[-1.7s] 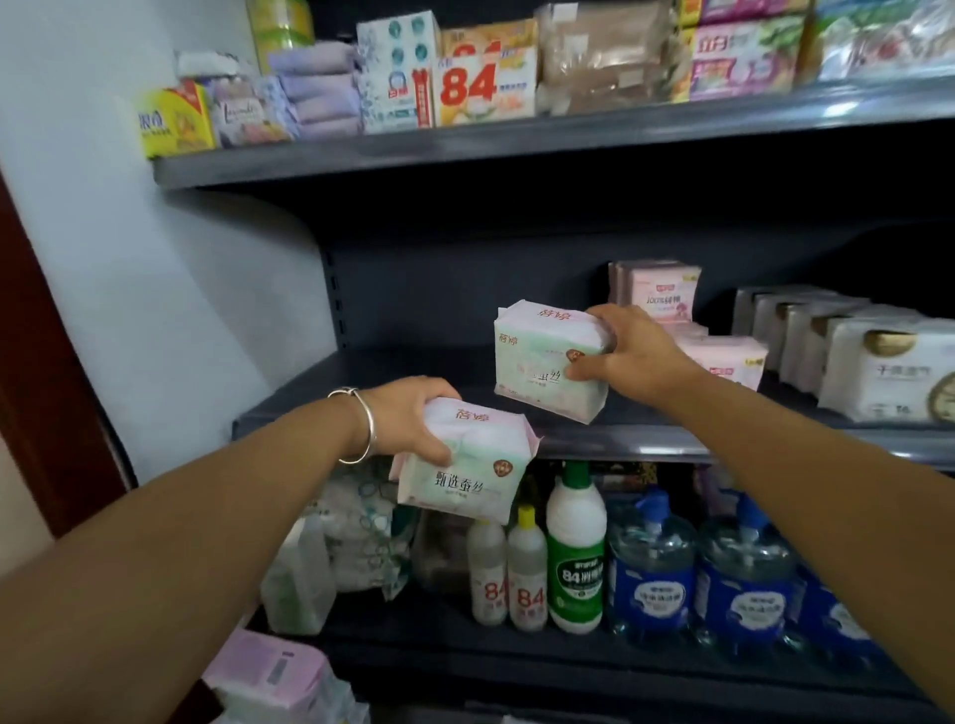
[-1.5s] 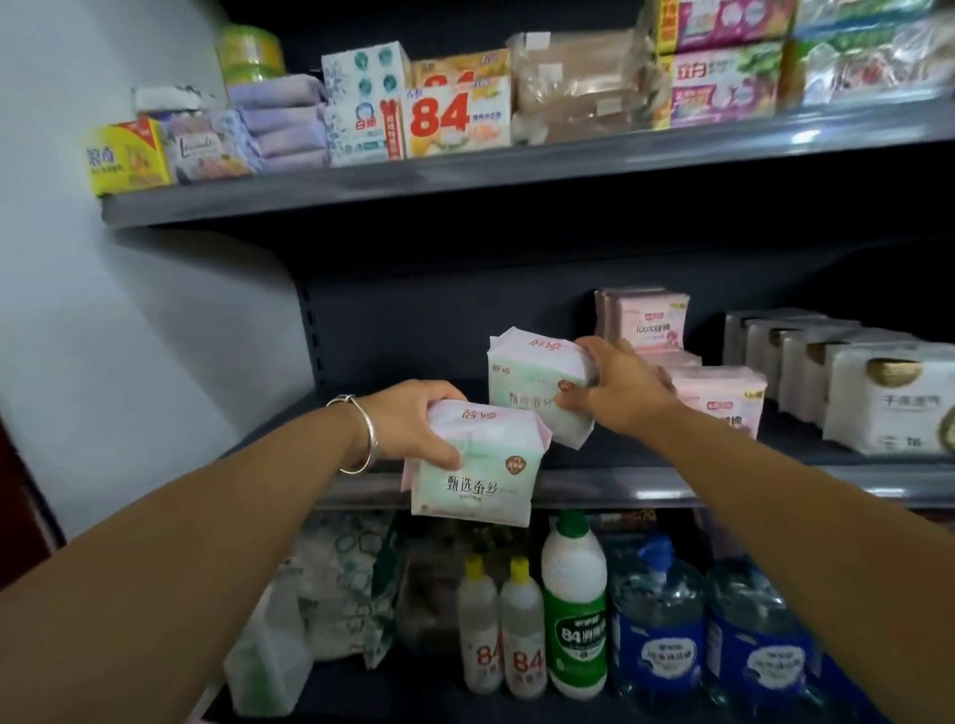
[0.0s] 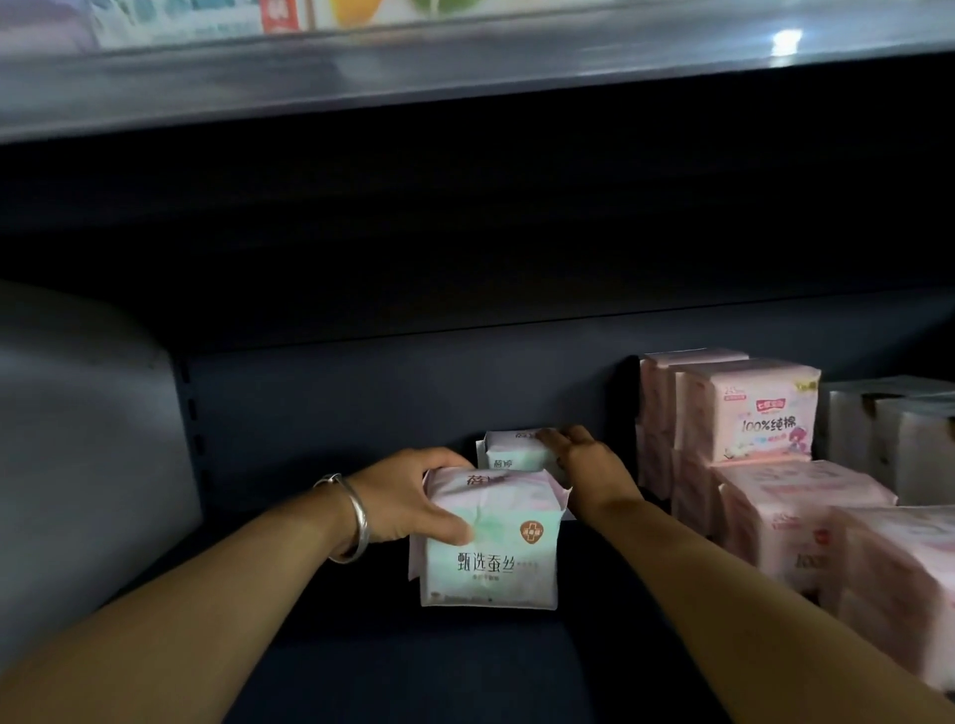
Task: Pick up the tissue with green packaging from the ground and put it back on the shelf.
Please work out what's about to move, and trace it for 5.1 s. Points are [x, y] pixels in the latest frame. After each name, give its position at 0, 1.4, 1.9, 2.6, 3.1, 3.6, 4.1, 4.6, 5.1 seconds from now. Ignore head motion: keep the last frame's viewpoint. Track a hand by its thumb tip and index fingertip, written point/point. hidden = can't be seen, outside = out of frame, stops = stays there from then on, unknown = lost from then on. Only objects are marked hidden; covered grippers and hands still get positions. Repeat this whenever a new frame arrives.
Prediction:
green and pink tissue pack: [519, 454] [530, 433] stops
green and pink tissue pack: [491, 540] [542, 494] [538, 487] hidden hidden hidden hidden [539, 465] [539, 465]
left hand: [468, 538]/[481, 483] [495, 538]/[468, 480] [499, 581]/[494, 550] unknown
right hand: [564, 476]/[536, 427] [557, 499]/[565, 437] [591, 551]/[580, 471] unknown

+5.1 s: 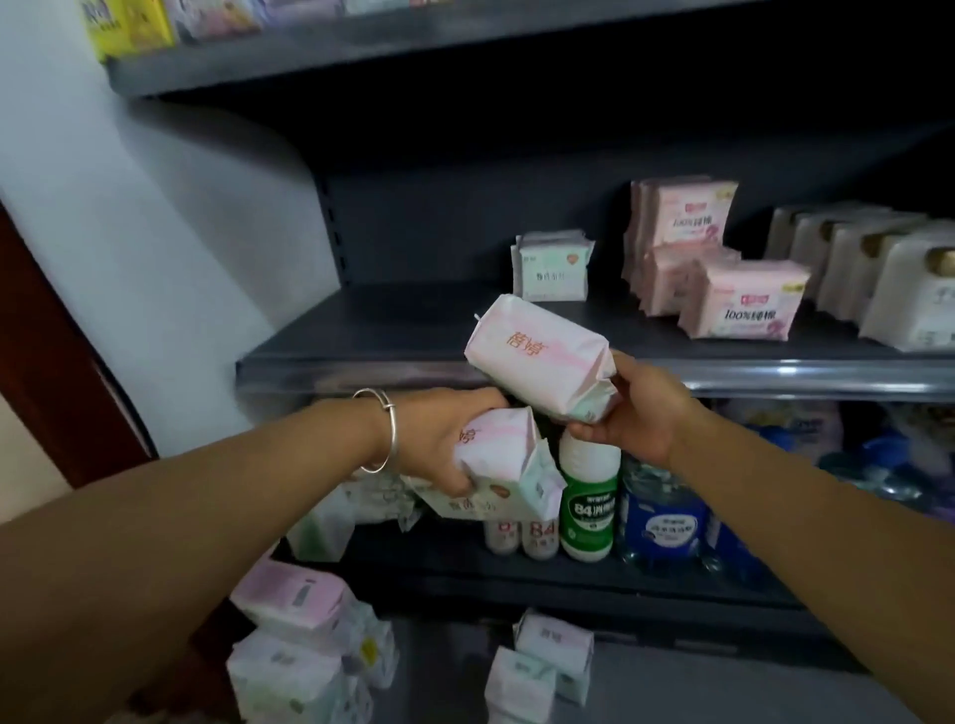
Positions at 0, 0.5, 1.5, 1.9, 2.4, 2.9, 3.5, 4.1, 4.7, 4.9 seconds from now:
green and pink tissue pack: [540, 358] [565, 249] [565, 177] [562, 191] [558, 191] [538, 228] [542, 217] [546, 252] [555, 310] [553, 308]
green and pink tissue pack: [495, 467] [485, 314] [539, 269] [542, 278] [542, 292] stops
left hand: [470, 488]/[498, 432] [479, 326]/[501, 274] [545, 280]/[552, 235] [539, 296]/[535, 249] [542, 235]/[527, 223] [529, 252]/[500, 199] [552, 240]/[516, 205] [498, 265]/[494, 234] [517, 326]/[510, 318] [507, 335]/[502, 326]
right hand: [592, 362]/[570, 360] [617, 237]/[595, 235] [585, 164]/[605, 140] [587, 177]/[602, 157] [591, 177]/[587, 170] [557, 257]/[560, 244] [556, 210]/[549, 230] [564, 243]/[558, 225] [562, 291]/[565, 260] [560, 290]/[563, 255]

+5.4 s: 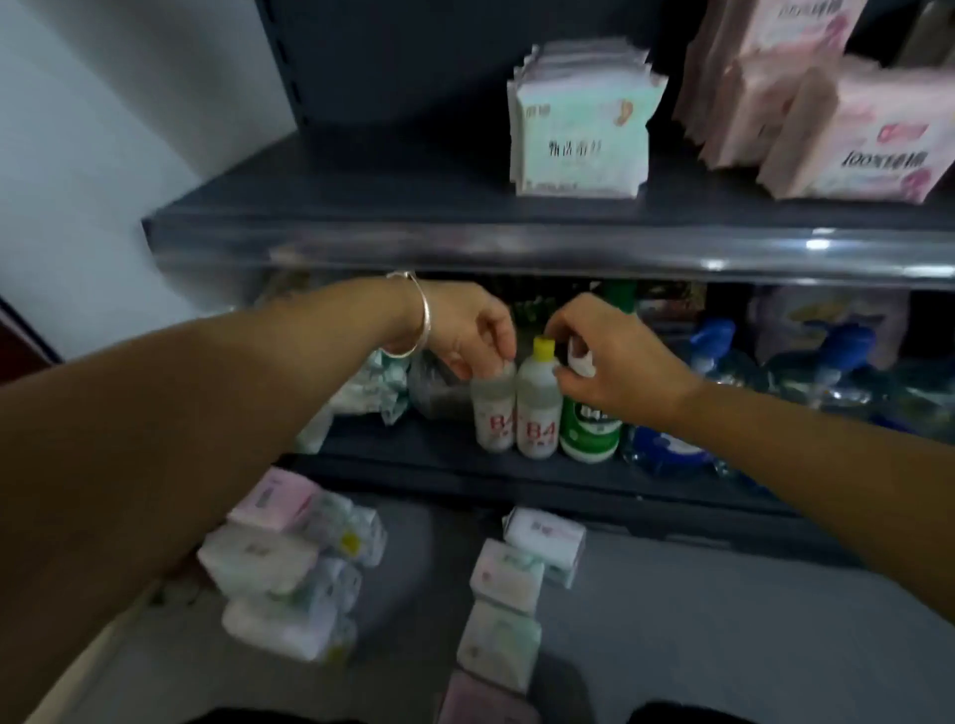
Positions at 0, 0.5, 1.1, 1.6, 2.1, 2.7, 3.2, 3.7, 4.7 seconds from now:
green and pink tissue pack: [545, 542] [545, 542] [539, 535] [564, 541] [571, 563] [581, 518] [585, 439] [632, 324] outside
green and pink tissue pack: [507, 576] [507, 576] [517, 579] [521, 577] [509, 561] [502, 529] [510, 439] [512, 281] outside
left hand: [492, 376]/[510, 357] [489, 569]/[511, 523] [477, 590]/[511, 537] [487, 597]/[515, 543] [489, 587]/[502, 539] [477, 501]/[474, 479] [469, 387]/[467, 375] [469, 249]/[484, 246] outside/[410, 40]
right hand: [555, 368]/[548, 336] [561, 568]/[549, 522] [549, 566]/[564, 518] [578, 567]/[589, 522] [559, 569]/[576, 533] [550, 506]/[554, 467] [567, 409]/[571, 384] [620, 288]/[623, 272] outside

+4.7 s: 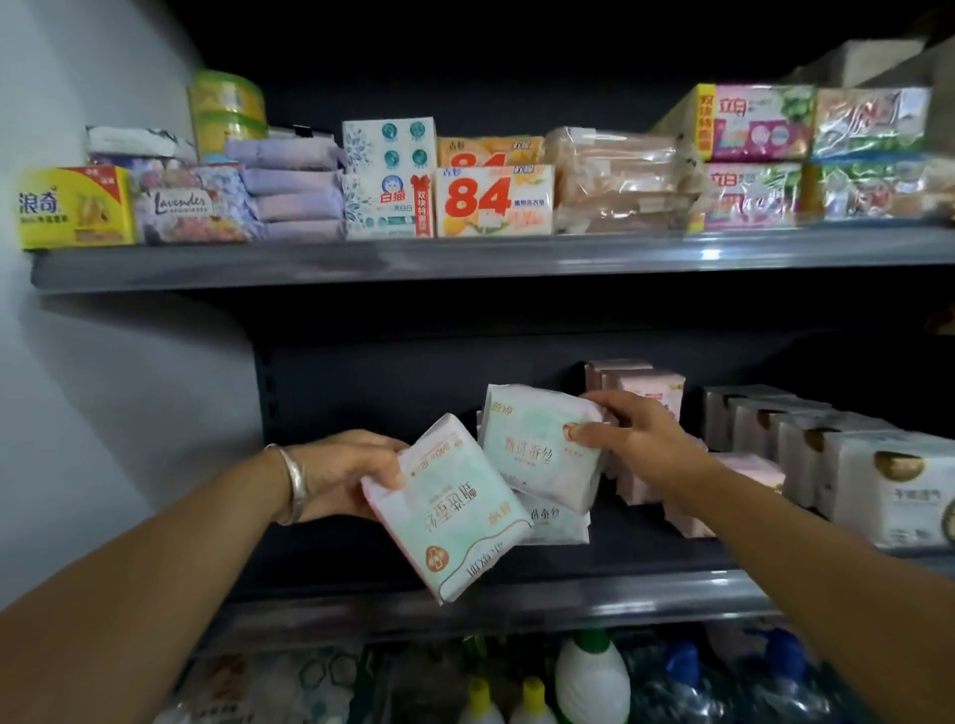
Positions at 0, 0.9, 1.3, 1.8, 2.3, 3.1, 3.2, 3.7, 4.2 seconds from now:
green and pink tissue pack: [543, 445] [518, 380] [513, 390] [515, 388] [515, 378] [516, 363] stops
green and pink tissue pack: [448, 508] [460, 398] [454, 398] [461, 391] [503, 386] [523, 382] [520, 383] [499, 375] [506, 378]
left hand: [399, 492]/[436, 480] [432, 397]/[441, 394] [427, 399]/[436, 396] [435, 394]/[444, 392] [477, 395]/[485, 388] [512, 430]/[494, 349] [510, 431]/[492, 360] [499, 402]/[497, 378] [476, 369]/[490, 383]
right hand: [568, 432]/[567, 408] [536, 365]/[541, 350] [526, 396]/[513, 362] [534, 383]/[521, 347] [529, 383]/[519, 392] [533, 412]/[527, 338] [533, 414]/[523, 341] [518, 409]/[524, 377] [520, 408]/[529, 347]

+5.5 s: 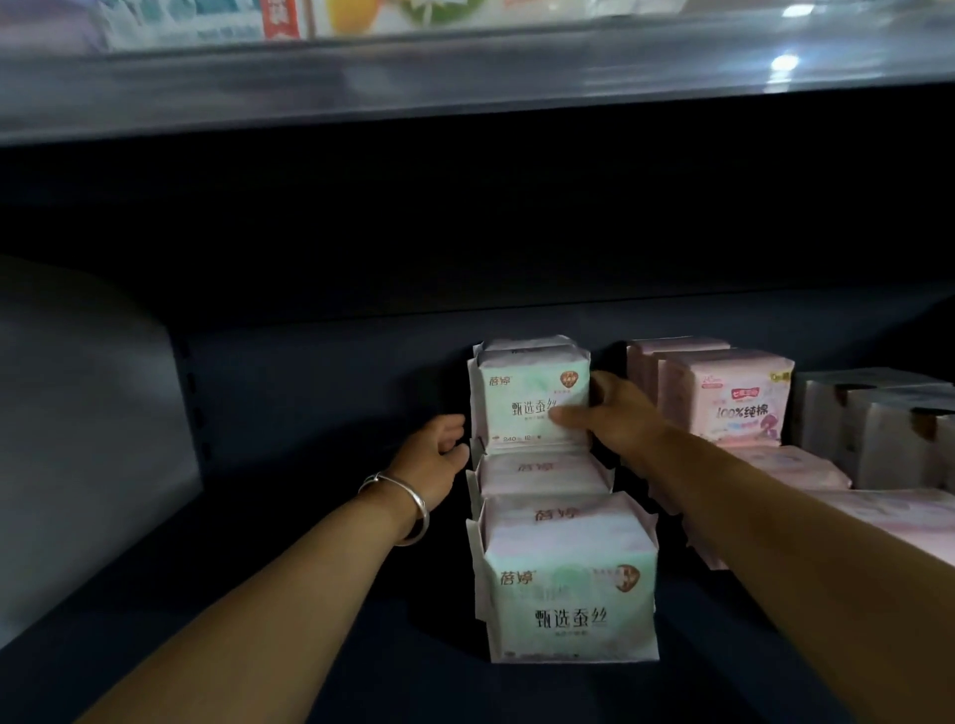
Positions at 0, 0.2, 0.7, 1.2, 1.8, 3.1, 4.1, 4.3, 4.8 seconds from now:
green and pink tissue pack: [531, 400] [532, 403] [570, 470] stops
green and pink tissue pack: hidden hidden hidden hidden outside outside hidden hidden [709, 533]
left hand: [463, 447]/[462, 415] [471, 445]/[467, 417] [413, 539]/[437, 483] outside outside unknown
right hand: [548, 416]/[558, 392] [551, 415]/[571, 401] [694, 475]/[646, 425] outside unknown

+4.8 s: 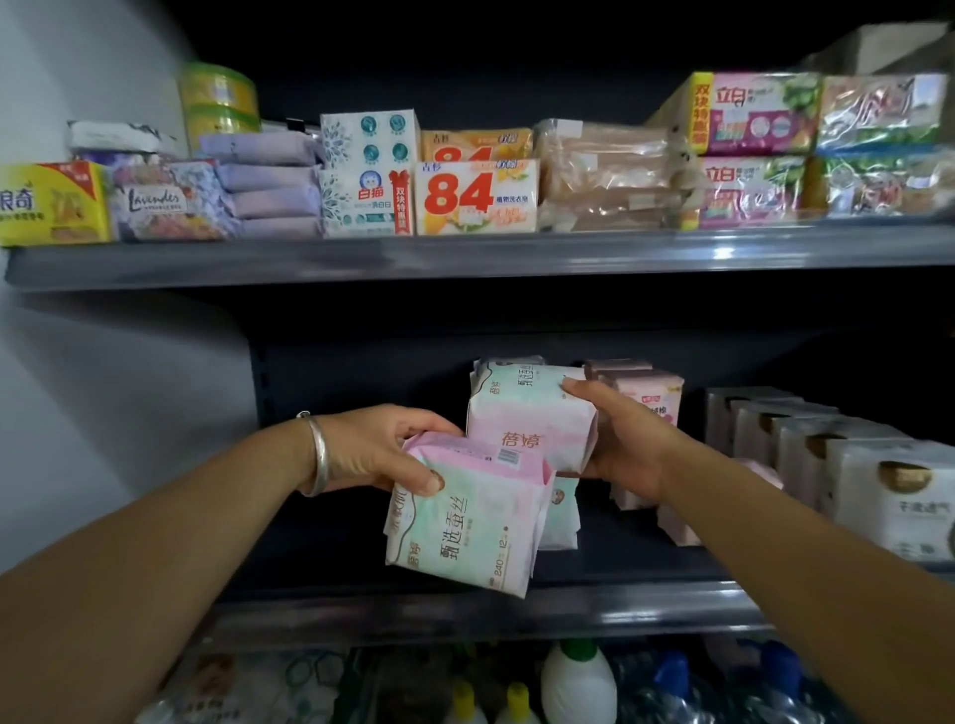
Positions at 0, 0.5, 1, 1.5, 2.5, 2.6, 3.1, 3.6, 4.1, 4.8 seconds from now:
green and pink tissue pack: [531, 415] [559, 355] [576, 353] [561, 375] [560, 372] [561, 371] [591, 368] [602, 370] [631, 390] [562, 526]
green and pink tissue pack: [469, 514] [480, 433] [476, 396] [483, 374] [486, 396] [487, 394] [516, 406] [517, 416] [522, 414] [525, 417]
left hand: [435, 497]/[464, 453] [458, 422]/[467, 382] [468, 383]/[456, 344] [485, 368]/[474, 340] [461, 378]/[460, 366] [470, 383]/[475, 375] [498, 420]/[490, 366] [500, 427]/[488, 373] [488, 418]/[470, 382] [520, 525]/[511, 480]
right hand: [558, 389]/[546, 396] [571, 366]/[580, 357] [586, 363]/[603, 354] [565, 383]/[585, 369] [561, 387]/[588, 358] [562, 387]/[591, 357] [592, 382]/[624, 356] [607, 384]/[640, 353] [632, 398]/[665, 367] [571, 526]/[568, 465]

